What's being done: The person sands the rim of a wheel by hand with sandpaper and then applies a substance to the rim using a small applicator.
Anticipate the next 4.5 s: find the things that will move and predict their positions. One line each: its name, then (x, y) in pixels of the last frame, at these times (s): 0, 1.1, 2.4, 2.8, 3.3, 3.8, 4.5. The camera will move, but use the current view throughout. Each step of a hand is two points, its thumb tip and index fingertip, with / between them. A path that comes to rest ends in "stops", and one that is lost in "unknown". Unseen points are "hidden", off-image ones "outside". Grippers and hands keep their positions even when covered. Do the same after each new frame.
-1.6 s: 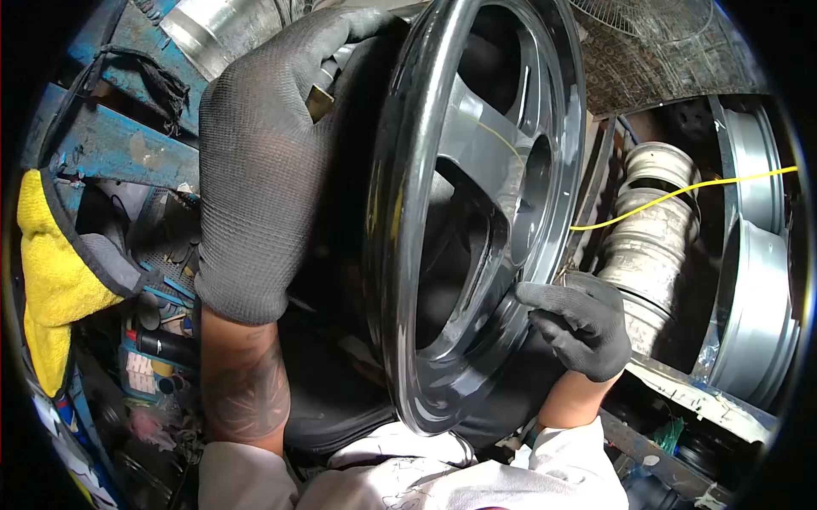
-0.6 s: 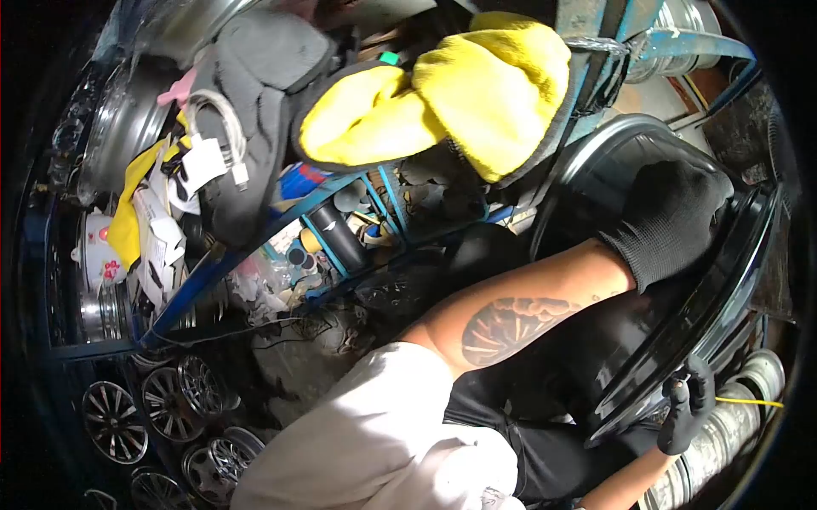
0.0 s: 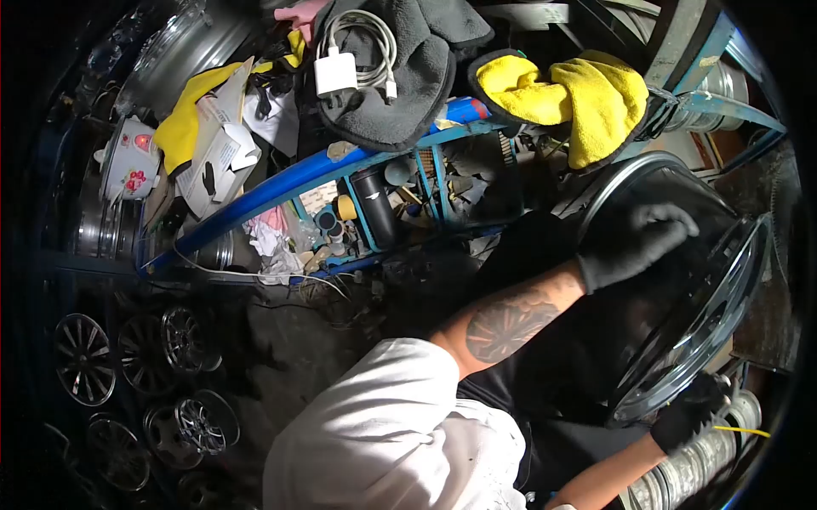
small piece of sandpaper: hidden (613, 331) (572, 386) (553, 378) stops
left hand: (679, 223)/(685, 230) (616, 313)/(642, 307) (567, 382)/(562, 377) (546, 367)/(540, 365) (580, 383)/(583, 352) (569, 365)/(566, 351) (561, 360)/(561, 334)
right hand: (721, 405)/(725, 385) (562, 377)/(606, 356) (561, 415)/(583, 398) (537, 377)/(549, 363) (529, 381)/(531, 373) (543, 383)/(541, 382) (540, 385)/(531, 384)

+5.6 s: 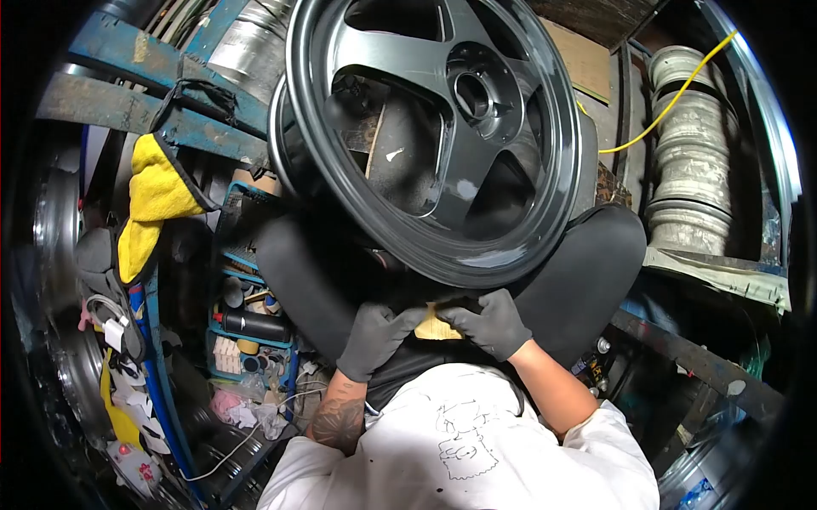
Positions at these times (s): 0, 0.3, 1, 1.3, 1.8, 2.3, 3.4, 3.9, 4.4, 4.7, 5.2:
small piece of sandpaper: (435, 325) (434, 323) (452, 320) (447, 308) (446, 308) (440, 310) (438, 310) (436, 315) (444, 317) stops
left hand: (420, 313)/(402, 332) (426, 310)/(424, 304) (440, 314)/(442, 299) (430, 304)/(434, 293) (432, 302)/(430, 272) (414, 300)/(418, 280) (411, 302)/(408, 276) (409, 306)/(413, 281) (422, 301)/(429, 278) (424, 305)/(423, 278) (421, 310)/(433, 289)
right hand: (443, 311)/(448, 315) (449, 321)/(440, 310) (460, 306)/(468, 313) (460, 303)/(466, 303) (461, 304)/(474, 311) (460, 303)/(468, 308) (464, 296)/(466, 290) (461, 301)/(470, 305) (470, 300)/(468, 288) (469, 299)/(466, 285) (466, 303)/(471, 303)

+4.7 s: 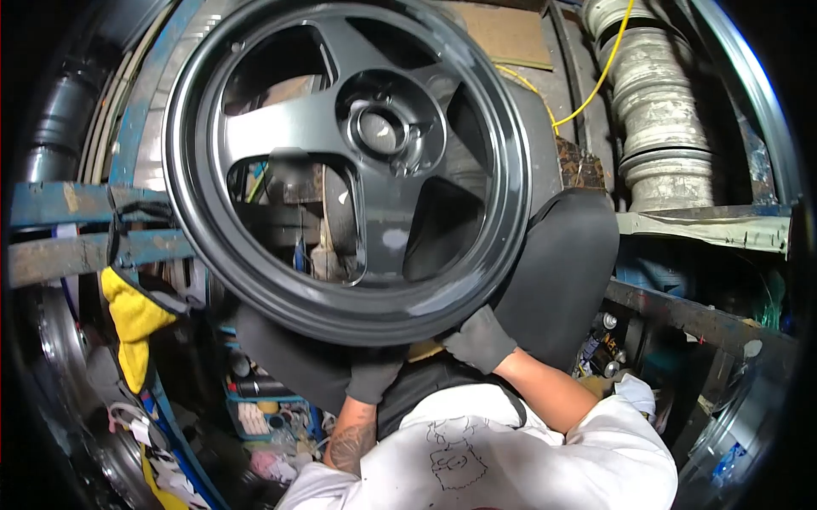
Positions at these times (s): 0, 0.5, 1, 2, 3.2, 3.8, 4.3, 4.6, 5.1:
small piece of sandpaper: (425, 349) (427, 353) (424, 348) (423, 352) (416, 390) (373, 264) (341, 252) stops
left hand: (405, 342)/(397, 317) (402, 349)/(406, 328) (400, 353)/(408, 332) (415, 351)/(410, 335) (412, 410)/(404, 393) (157, 161)/(151, 123) (178, 168)/(163, 126) (173, 181)/(155, 143) (190, 180)/(169, 143)
right hand: (442, 331)/(436, 318) (440, 336)/(445, 333) (431, 334)/(427, 325) (422, 347)/(432, 352) (421, 402)/(420, 385) (400, 274)/(387, 256) (372, 267)/(349, 253) (372, 270)/(347, 251) (365, 270)/(347, 249)

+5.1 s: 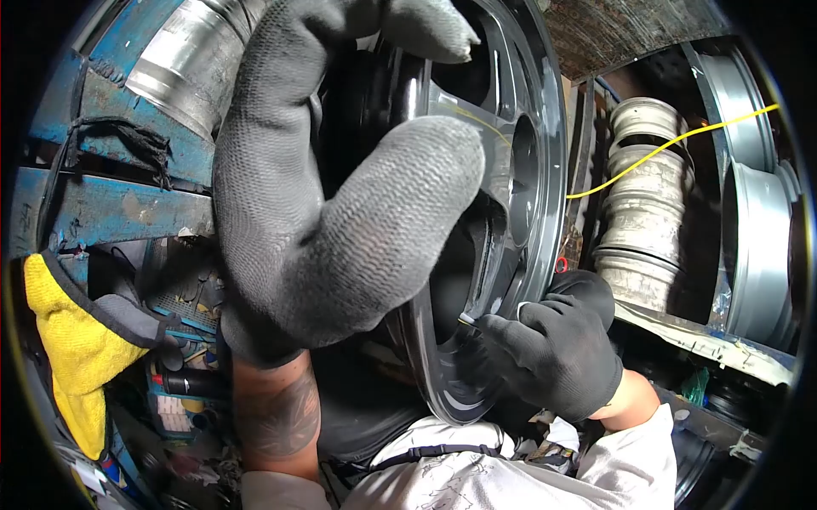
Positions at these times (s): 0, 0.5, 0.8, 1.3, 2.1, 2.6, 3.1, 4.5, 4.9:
small piece of sandpaper: (467, 320) (466, 319) (469, 322) (474, 322) (470, 323) (543, 314) (559, 353) (570, 349) (578, 351)
left hand: (315, 141)/(311, 33) (330, 134)/(302, 37) (406, 94)/outside (289, 145)/(266, 30) (338, 141)/(344, 79) (547, 364)/(530, 341) (549, 368)/(545, 359) (556, 363)/(587, 358) (556, 358)/(585, 360)
right hand: (499, 347)/(492, 326) (499, 347)/(497, 329) (502, 349)/(505, 335) (503, 352)/(501, 330) (495, 350)/(501, 343) (556, 318)/(576, 290) (555, 352)/(583, 347) (548, 349)/(579, 263) (556, 353)/(558, 329)

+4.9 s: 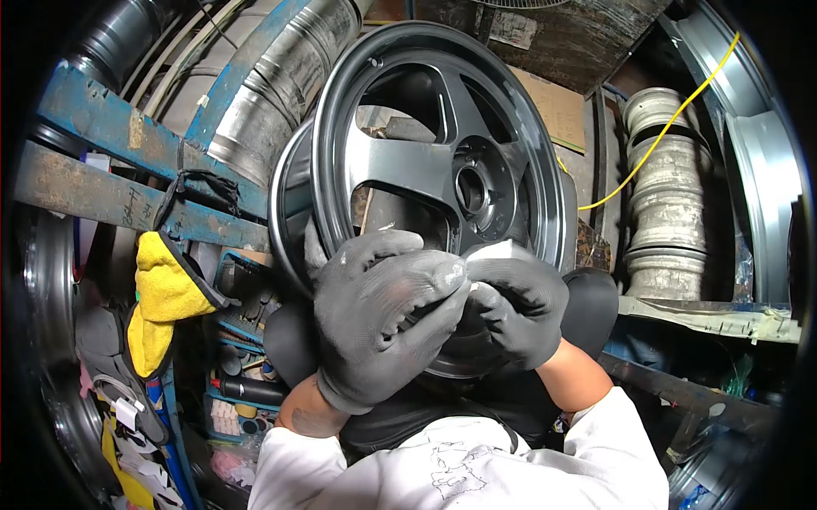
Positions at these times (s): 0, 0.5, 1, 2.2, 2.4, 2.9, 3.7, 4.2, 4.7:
small piece of sandpaper: (471, 286) hidden hidden (434, 293) stops
left hand: (446, 288)/(451, 278) (449, 321)/(440, 315) (430, 309)/(426, 303) (306, 173)/(337, 152) (336, 175)/(331, 144) (295, 175)/(335, 148) (331, 180)/(325, 152) (344, 176)/(334, 142) (329, 179)/(325, 153)
right hand: (463, 293)/(458, 272) (457, 324)/(458, 293) (448, 320)/(444, 294) (453, 312)/(460, 306) (455, 316)/(460, 308) (452, 314)/(456, 305) stops

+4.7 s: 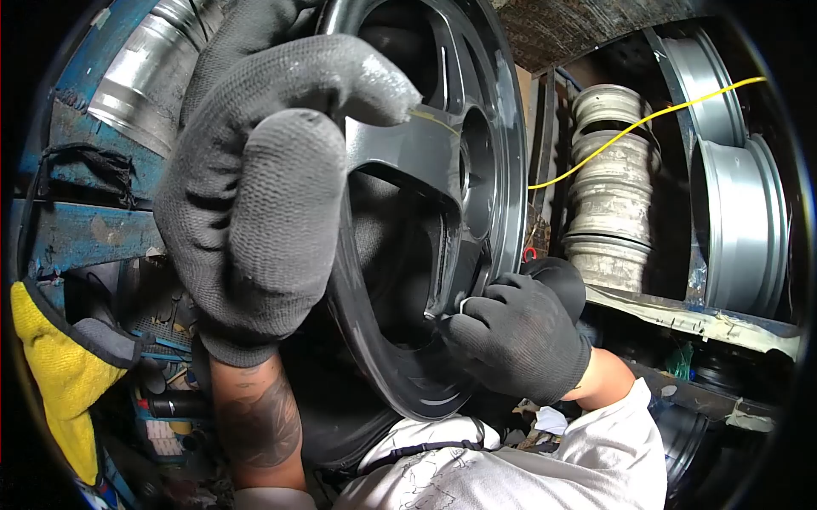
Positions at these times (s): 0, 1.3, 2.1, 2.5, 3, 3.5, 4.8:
left hand: (314, 157)/(310, 101) (309, 159)/(296, 82) (315, 174)/(292, 95) (269, 178)/(258, 131) (281, 173)/(268, 113) (318, 179)/(301, 99) (319, 164)/(304, 85)
right hand: (459, 340)/(456, 328) (469, 343)/(445, 314) (473, 348)/(442, 320) (471, 351)/(446, 323) (467, 346)/(444, 321) (466, 342)/(444, 318) (496, 351)/(461, 314)

